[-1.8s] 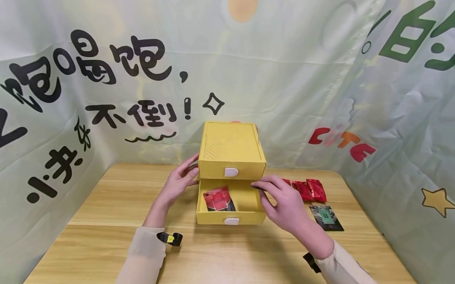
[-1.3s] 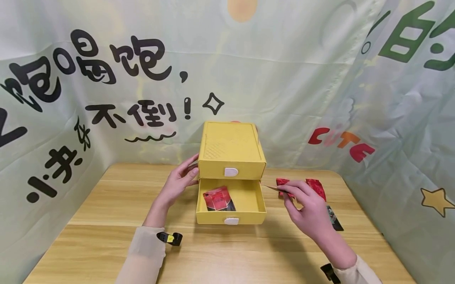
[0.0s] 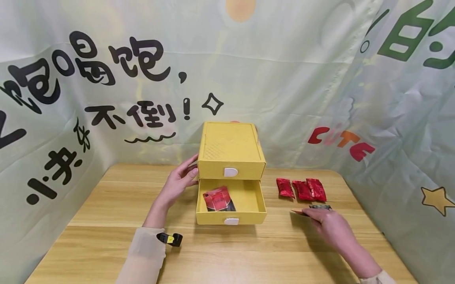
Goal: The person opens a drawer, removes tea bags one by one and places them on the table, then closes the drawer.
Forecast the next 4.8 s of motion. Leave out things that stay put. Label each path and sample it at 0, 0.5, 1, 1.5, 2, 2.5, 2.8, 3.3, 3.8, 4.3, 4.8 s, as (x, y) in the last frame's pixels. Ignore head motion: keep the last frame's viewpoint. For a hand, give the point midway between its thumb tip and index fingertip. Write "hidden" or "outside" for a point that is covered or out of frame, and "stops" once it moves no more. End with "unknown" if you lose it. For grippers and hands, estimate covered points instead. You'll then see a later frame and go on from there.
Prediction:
right hand: (311, 215) (311, 223) (310, 225) (307, 225) (302, 212) (285, 199) (268, 195) (246, 197) (237, 201) (223, 205) (220, 206)

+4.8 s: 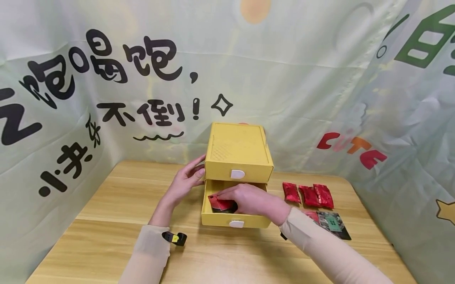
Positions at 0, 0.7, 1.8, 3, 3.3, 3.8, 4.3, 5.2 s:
red and black tea bag: (223, 204) (223, 203) (226, 199) (246, 190) (262, 190) (282, 190) (292, 193) (281, 211)
right hand: (225, 208) (226, 206) (229, 199) (256, 189) (268, 188) (290, 189) (299, 194) (292, 212)

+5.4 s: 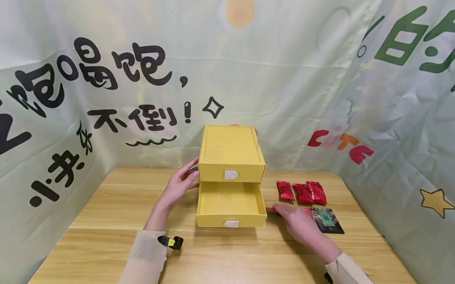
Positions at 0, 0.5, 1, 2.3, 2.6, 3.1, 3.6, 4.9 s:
yellow drawer with white handle: (231, 213) (231, 213) (231, 213) (231, 213) (231, 213) (231, 213) (230, 208) (230, 193)
right hand: (284, 211) (280, 219) (278, 220) (257, 213) (241, 224) (233, 226) (232, 221) (233, 196)

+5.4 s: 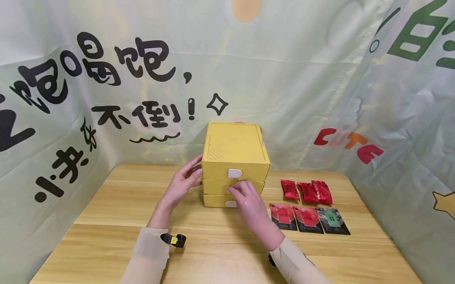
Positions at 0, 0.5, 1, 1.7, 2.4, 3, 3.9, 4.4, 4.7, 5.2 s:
yellow drawer with white handle: (230, 201) (230, 201) (231, 201) (230, 204) (231, 212) (231, 222) (230, 234) stops
right hand: (235, 192) (237, 199) (235, 206) (236, 208) (237, 220) (236, 237) (232, 228) (224, 222) stops

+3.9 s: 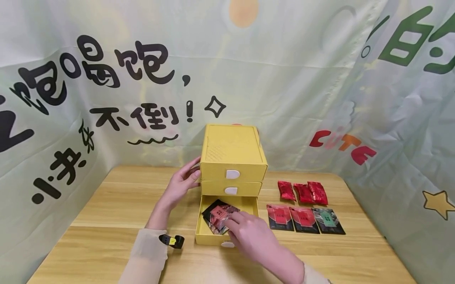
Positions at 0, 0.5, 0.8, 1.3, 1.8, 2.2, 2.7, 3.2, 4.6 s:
pink and black tea bag: (220, 216) (220, 216) (217, 217) (216, 217) (217, 220) (216, 219) (216, 214) (230, 211) (313, 223)
right hand: (230, 228) (222, 222) (221, 222) (221, 224) (220, 225) (220, 222) (223, 214) (240, 212) (323, 229)

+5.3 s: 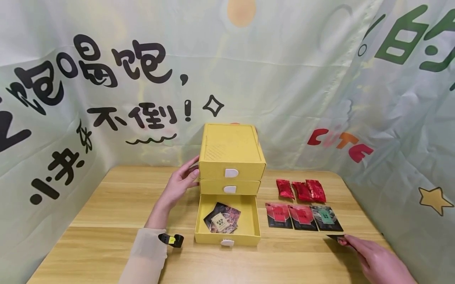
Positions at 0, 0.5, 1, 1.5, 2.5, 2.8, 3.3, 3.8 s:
pink and black tea bag: (340, 240) (340, 250) stops
right hand: (354, 251) (345, 259) (344, 258) (331, 241) (259, 214) (248, 217) (237, 220) (227, 218)

